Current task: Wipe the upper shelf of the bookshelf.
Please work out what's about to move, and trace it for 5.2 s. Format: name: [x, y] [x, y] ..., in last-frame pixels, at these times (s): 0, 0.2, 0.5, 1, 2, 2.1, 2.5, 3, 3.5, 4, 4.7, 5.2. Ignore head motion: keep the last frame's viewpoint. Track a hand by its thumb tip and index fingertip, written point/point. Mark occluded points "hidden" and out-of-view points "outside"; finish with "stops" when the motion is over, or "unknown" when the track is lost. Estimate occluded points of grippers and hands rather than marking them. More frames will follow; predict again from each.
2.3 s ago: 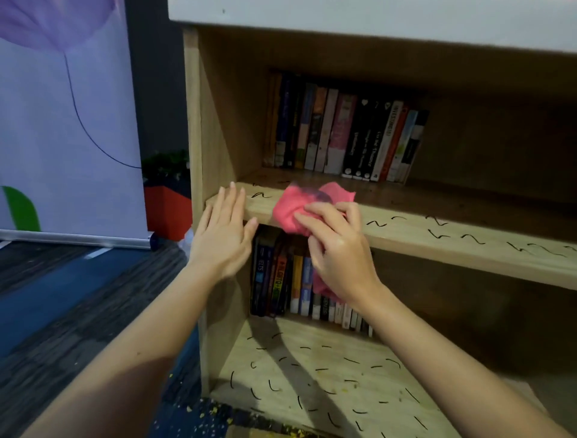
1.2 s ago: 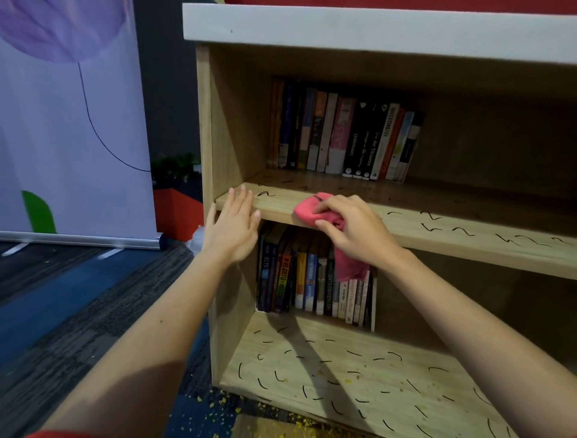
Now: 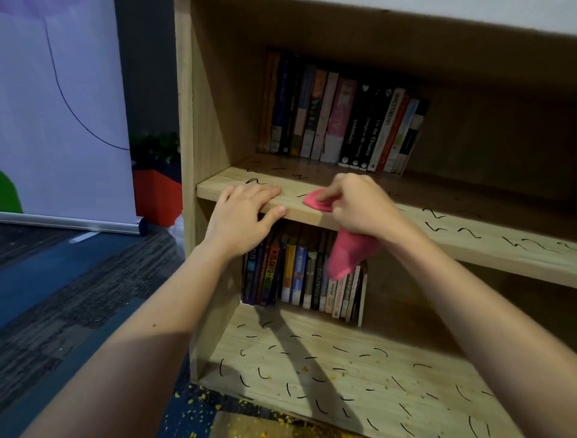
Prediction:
pink cleaning cloth: [344, 237] [352, 233] [355, 230] [341, 238] [347, 229] [334, 234] [324, 240] [345, 242] [365, 244] [381, 278] [388, 259] [400, 258]
left hand: [284, 202]/[281, 181] [283, 201]/[282, 181] [284, 201]/[281, 181] [283, 202]/[282, 180] [283, 201]/[281, 178] [283, 202]/[281, 179] [283, 201]/[280, 179] [283, 201]/[280, 178] [283, 200]/[280, 178] [319, 205]/[325, 182] [345, 202]/[347, 199] [341, 201]/[345, 199]
right hand: [333, 201]/[313, 194] [323, 192]/[308, 190] [326, 191]/[309, 187] [317, 195]/[298, 192] [306, 188]/[296, 187] [298, 190]/[285, 191] [302, 194]/[286, 190] [330, 200]/[307, 197] [337, 196]/[322, 193] [384, 222]/[364, 208] [367, 209]/[354, 202] [390, 212]/[365, 206]

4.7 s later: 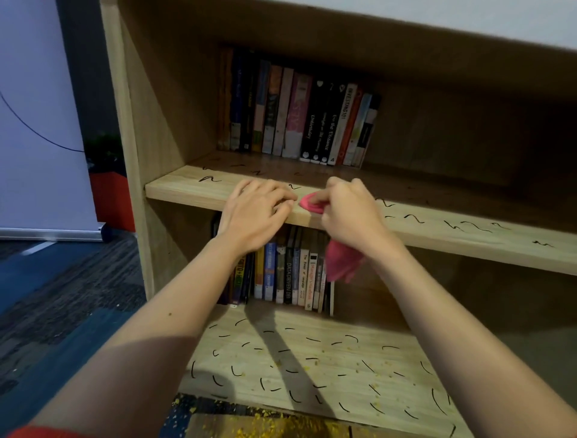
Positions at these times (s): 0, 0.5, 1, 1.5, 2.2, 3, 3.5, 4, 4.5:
pink cleaning cloth: [339, 247] [351, 246] [371, 241] [362, 242] [336, 241] [329, 225] [280, 216] [258, 212] [242, 200]
left hand: [295, 195]/[299, 193] [292, 194]/[298, 192] [290, 193]/[295, 190] [290, 194]/[294, 188] [266, 188]/[264, 181] [329, 182]/[311, 183] [305, 174]/[306, 192] [290, 188]/[296, 182] [273, 176]/[279, 172]
right hand: [317, 200]/[306, 194] [339, 203]/[317, 198] [348, 198]/[329, 194] [331, 198]/[320, 193] [317, 192]/[299, 186] [348, 189]/[335, 172] [324, 198]/[317, 187] [317, 195]/[314, 196] [314, 197]/[309, 191]

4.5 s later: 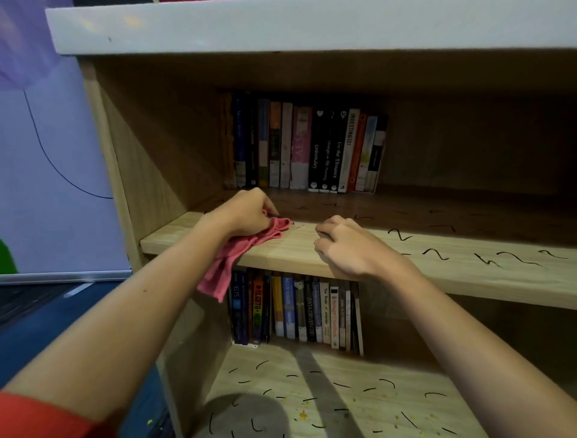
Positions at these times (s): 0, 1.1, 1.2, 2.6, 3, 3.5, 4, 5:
pink cleaning cloth: [242, 244] [264, 236] [260, 232] [263, 233] [233, 249] [152, 260] [153, 260] [157, 250]
left hand: [272, 217]/[279, 211] [271, 223]/[297, 224] [265, 221]/[291, 221] [275, 222]/[297, 220] [249, 230]/[266, 222] [176, 225]/[183, 208] [188, 222]/[195, 214] [190, 234]/[188, 203]
right hand: [315, 237]/[312, 228] [314, 236]/[314, 230] [314, 235]/[314, 233] [315, 236]/[317, 236] [312, 235]/[313, 224] [226, 233]/[243, 225] stops

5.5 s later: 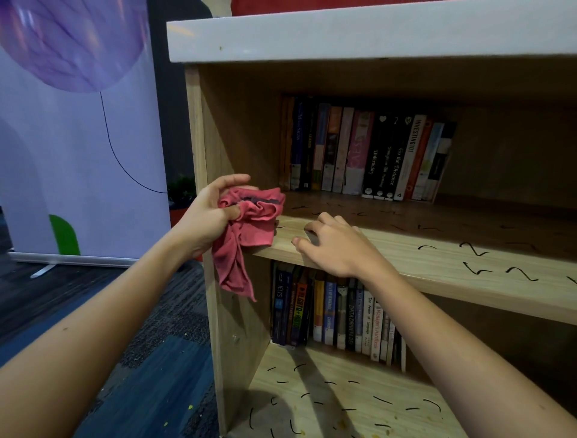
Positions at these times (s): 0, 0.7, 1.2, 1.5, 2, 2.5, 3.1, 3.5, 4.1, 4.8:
pink cleaning cloth: [245, 228] [242, 236] [244, 233] [247, 232] [263, 225] [239, 210] [257, 233] [262, 230] [247, 238] [253, 247]
left hand: [244, 210]/[252, 179] [237, 197]/[253, 194] [236, 203]/[261, 197] [254, 203]/[266, 193] [255, 195]/[267, 189] [245, 161]/[255, 143] [265, 213]/[271, 206] [260, 223]/[274, 211] [260, 220]/[271, 213] [270, 225]/[281, 215]

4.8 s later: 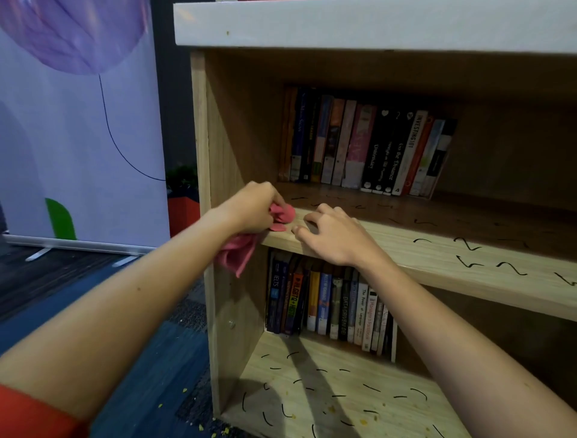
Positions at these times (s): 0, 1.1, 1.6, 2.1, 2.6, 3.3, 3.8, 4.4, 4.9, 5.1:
pink cleaning cloth: [252, 235] [222, 210] [262, 210] [266, 209] [265, 208] [257, 214] [273, 223] [285, 247] [258, 235] [263, 213]
left hand: [269, 214]/[281, 205] [269, 202]/[271, 198] [273, 196]/[274, 189] [271, 198]/[279, 197] [269, 197]/[275, 196] [266, 204]/[280, 206] [274, 227]/[282, 214] [307, 235]/[317, 217] [271, 218]/[286, 207] [262, 208]/[272, 200]
right hand: [292, 224]/[304, 221] [269, 228]/[294, 217] [265, 239]/[295, 218] [264, 238]/[295, 219] [265, 238]/[296, 220] [266, 239]/[295, 228] [291, 241]/[319, 229] [309, 247]/[332, 228] [297, 247]/[325, 222] [279, 241]/[307, 214]

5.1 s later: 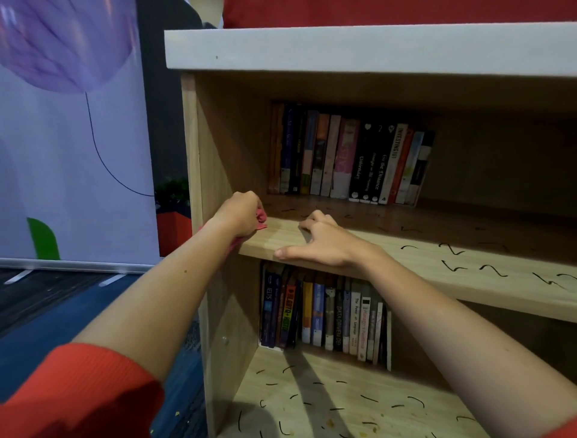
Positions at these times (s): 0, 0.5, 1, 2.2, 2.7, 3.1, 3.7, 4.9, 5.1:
pink cleaning cloth: [254, 226] [269, 212] [243, 219] [254, 222] [267, 215] [274, 210] [272, 212] [281, 208] [281, 217]
left hand: [253, 220]/[263, 212] [268, 204]/[273, 205] [266, 205]/[269, 209] [262, 207]/[262, 208] [274, 206]/[277, 205] [272, 206]/[288, 206] [280, 206]/[282, 209] [280, 205]/[297, 206] [287, 209]/[304, 209]
right hand: [272, 253]/[298, 225] [271, 253]/[293, 219] [274, 253]/[294, 217] [311, 228]/[325, 218] stops

